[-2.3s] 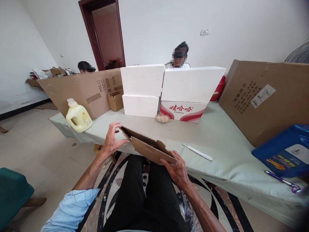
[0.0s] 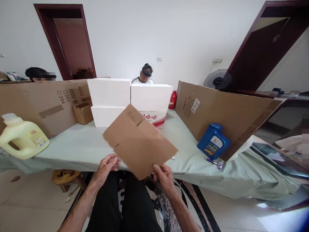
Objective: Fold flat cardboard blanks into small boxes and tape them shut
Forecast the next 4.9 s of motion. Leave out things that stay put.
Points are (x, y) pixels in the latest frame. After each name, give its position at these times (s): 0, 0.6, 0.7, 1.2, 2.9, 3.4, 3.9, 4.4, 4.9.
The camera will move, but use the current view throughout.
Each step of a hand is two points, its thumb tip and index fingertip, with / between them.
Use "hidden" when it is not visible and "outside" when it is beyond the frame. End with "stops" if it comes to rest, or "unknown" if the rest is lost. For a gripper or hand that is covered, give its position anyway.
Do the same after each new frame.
small brown cardboard box: (139, 142) (177, 122) (175, 120) (169, 116) hidden hidden (167, 118) stops
small brown cardboard box: (84, 113) (84, 113) (84, 113) (84, 113) (87, 110) (82, 112) (99, 138) (124, 156) (123, 156)
left hand: (117, 158)/(117, 157) (115, 154)/(115, 156) (116, 154)/(116, 157) (117, 154)/(116, 157) (84, 110)/(81, 104) (80, 115)/(79, 115) (90, 144)/(85, 149) (109, 163)/(103, 163) (99, 165)/(102, 159)
right hand: (155, 163)/(155, 172) (183, 135)/(183, 139) (181, 132)/(180, 135) (171, 123)/(170, 124) unknown

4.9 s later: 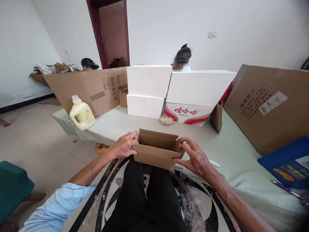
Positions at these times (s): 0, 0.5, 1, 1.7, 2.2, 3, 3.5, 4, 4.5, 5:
small brown cardboard box: (157, 149) (161, 161) (162, 162) (151, 142) (154, 144) stops
white utility knife: (212, 162) (212, 162) (212, 162) (199, 151) (160, 147) (163, 150) (165, 145) (174, 142) (165, 150) (165, 149)
left hand: (134, 151)/(137, 147) (131, 158)/(136, 135) (139, 168)/(143, 136) (140, 156)/(129, 129) (144, 160)/(133, 130) stops
right hand: (174, 156)/(179, 151) (179, 142)/(181, 150) (166, 145)/(167, 149) (202, 155)/(202, 159) (169, 153)/(165, 152) (171, 152)/(169, 153) (169, 144)/(175, 150) (177, 142)/(178, 147) (172, 151)/(164, 149) (170, 149)/(167, 151)

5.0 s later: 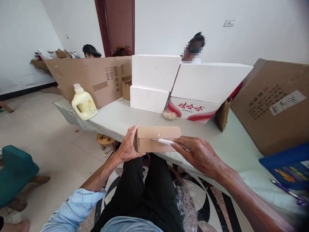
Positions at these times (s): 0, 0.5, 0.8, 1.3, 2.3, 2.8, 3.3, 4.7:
small brown cardboard box: (157, 139) (158, 139) (158, 139) (157, 146) (155, 141) (153, 134) stops
white utility knife: (168, 142) (191, 146) (197, 147) (223, 160) stops
left hand: (144, 153)/(137, 124) (142, 152)/(136, 125) (142, 154)/(137, 127) (141, 159)/(135, 128) (139, 132)/(141, 130) (137, 123)/(138, 119) (153, 134)/(158, 133) (159, 131)/(157, 136)

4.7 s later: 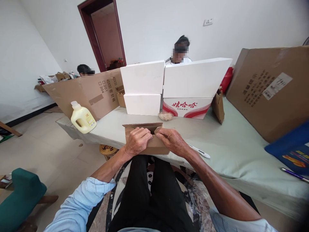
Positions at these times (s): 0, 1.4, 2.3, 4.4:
left hand: (151, 134)/(150, 139) (149, 134)/(147, 132) (132, 132)/(136, 133) (139, 133)/(136, 131)
right hand: (157, 133)/(161, 140) (153, 139)/(162, 144) (150, 149)/(154, 149) unknown

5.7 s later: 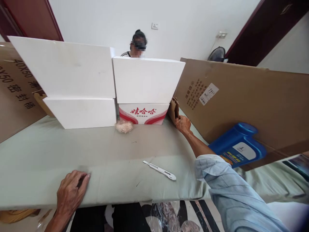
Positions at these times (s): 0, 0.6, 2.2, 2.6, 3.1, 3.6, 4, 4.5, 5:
small brown cardboard box: (44, 103) (44, 103) (44, 103) (44, 103) (44, 103) (42, 100) (9, 145) (77, 183) (95, 161)
white utility knife: (160, 170) (160, 170) (143, 166) (91, 172) (96, 163) (100, 155) (114, 170) outside hidden
left hand: (88, 175)/(86, 177) (88, 172)/(89, 175) outside/(98, 228) outside (41, 118)/(45, 109) (38, 107)/(43, 105) outside (16, 222)/(36, 203) (62, 214)/(56, 173)
right hand: (177, 119)/(176, 118) (165, 141)/(165, 141) (148, 157)/(149, 155) (115, 158)/(117, 154) unknown

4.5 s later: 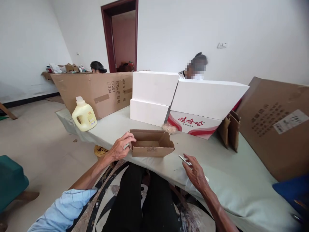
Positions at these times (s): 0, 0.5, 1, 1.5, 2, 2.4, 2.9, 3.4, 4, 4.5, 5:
small brown cardboard box: (151, 143) (151, 142) (152, 144) (154, 143) (156, 150) (156, 157) (156, 154) (155, 153) (150, 158) (151, 161) (152, 163)
white utility knife: (189, 164) (192, 177) (192, 177) (192, 177) (192, 177) (192, 177) hidden hidden hidden hidden hidden
left hand: (127, 147)/(135, 143) (131, 161)/(131, 140) (137, 155)/(135, 139) unknown
right hand: (183, 162)/(182, 155) (164, 163)/(164, 150) (163, 161)/(163, 153) (164, 158)/(163, 152) (171, 167)/(171, 156) (177, 161)/(176, 150) (177, 146)/(177, 155) (173, 141)/(176, 152) (168, 151)/(166, 144) (162, 160)/(152, 144) (155, 157)/(153, 157)

